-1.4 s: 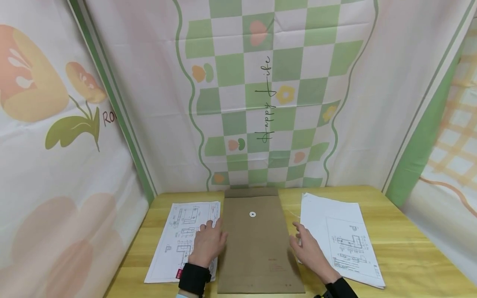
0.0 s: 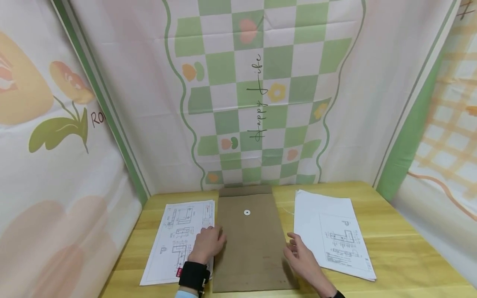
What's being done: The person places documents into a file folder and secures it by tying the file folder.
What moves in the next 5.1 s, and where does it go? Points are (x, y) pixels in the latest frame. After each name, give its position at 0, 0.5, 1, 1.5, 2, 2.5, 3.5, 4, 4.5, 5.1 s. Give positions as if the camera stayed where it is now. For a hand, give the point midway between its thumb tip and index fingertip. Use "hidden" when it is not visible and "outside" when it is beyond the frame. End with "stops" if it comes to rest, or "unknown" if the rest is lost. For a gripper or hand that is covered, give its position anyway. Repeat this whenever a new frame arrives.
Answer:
brown string-tie file envelope: (251, 237) (250, 237) (248, 237) (247, 235) (250, 237) (258, 245) (262, 251) (267, 254) (270, 254) (261, 255)
left hand: (231, 233) (234, 233) (230, 223) (223, 220) (225, 222) (235, 229) (238, 234) (242, 235) (243, 239) (237, 235)
right hand: (294, 242) (293, 243) (290, 246) (287, 251) (286, 237) (295, 214) (298, 200) (302, 209) (308, 208) (309, 215)

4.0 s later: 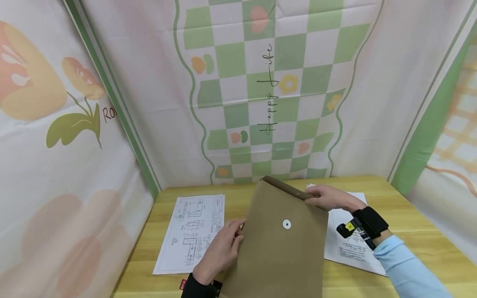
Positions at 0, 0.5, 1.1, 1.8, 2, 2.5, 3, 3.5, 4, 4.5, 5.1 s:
brown string-tie file envelope: (279, 248) (282, 249) (273, 249) (259, 251) (256, 250) (248, 244) (244, 243) (243, 243) (242, 242) (236, 243) (235, 245)
left hand: (253, 229) (254, 233) (248, 229) (241, 221) (252, 222) (293, 250) (322, 275) (318, 265) (310, 257) (304, 258) (305, 262)
right hand: (314, 204) (320, 202) (321, 210) (318, 226) (317, 229) (310, 229) (305, 228) (302, 224) (300, 222) (298, 224) (305, 222)

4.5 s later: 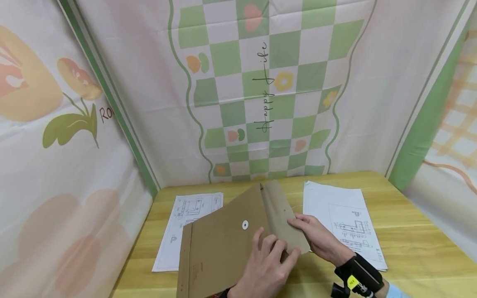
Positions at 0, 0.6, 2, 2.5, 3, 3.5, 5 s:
brown string-tie file envelope: (233, 240) (231, 241) (229, 241) (226, 239) (226, 239) (226, 240) (221, 240)
stack of white technical drawings: (341, 220) (341, 220) (341, 220) (341, 220) (341, 220) (339, 220) (334, 228)
left hand: (298, 253) (300, 257) (294, 254) (291, 251) stops
right hand: (293, 221) (301, 218) (340, 201) (347, 194) (346, 188) (344, 189) (354, 203)

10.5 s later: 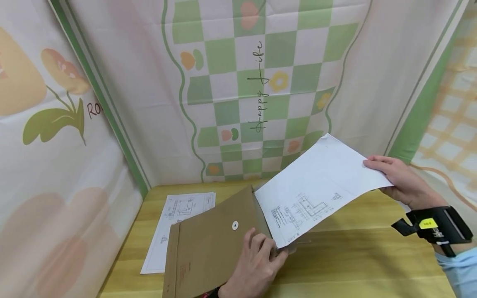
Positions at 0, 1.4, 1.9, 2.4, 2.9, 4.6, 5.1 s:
stack of white technical drawings: (319, 190) (316, 195) (312, 194) (317, 192) (319, 192) (320, 193) (310, 198)
right hand: (376, 164) (370, 171) (365, 174) (371, 173) (373, 175) (374, 177) (367, 181)

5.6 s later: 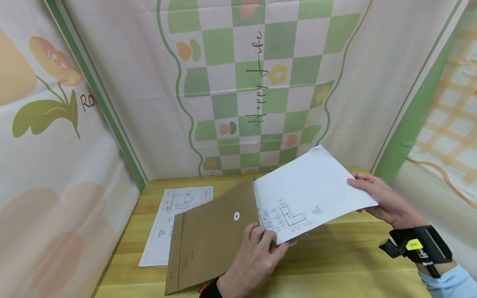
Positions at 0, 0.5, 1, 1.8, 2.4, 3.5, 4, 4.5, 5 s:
stack of white technical drawings: (304, 197) (297, 201) (289, 204) (278, 208) (272, 210) stops

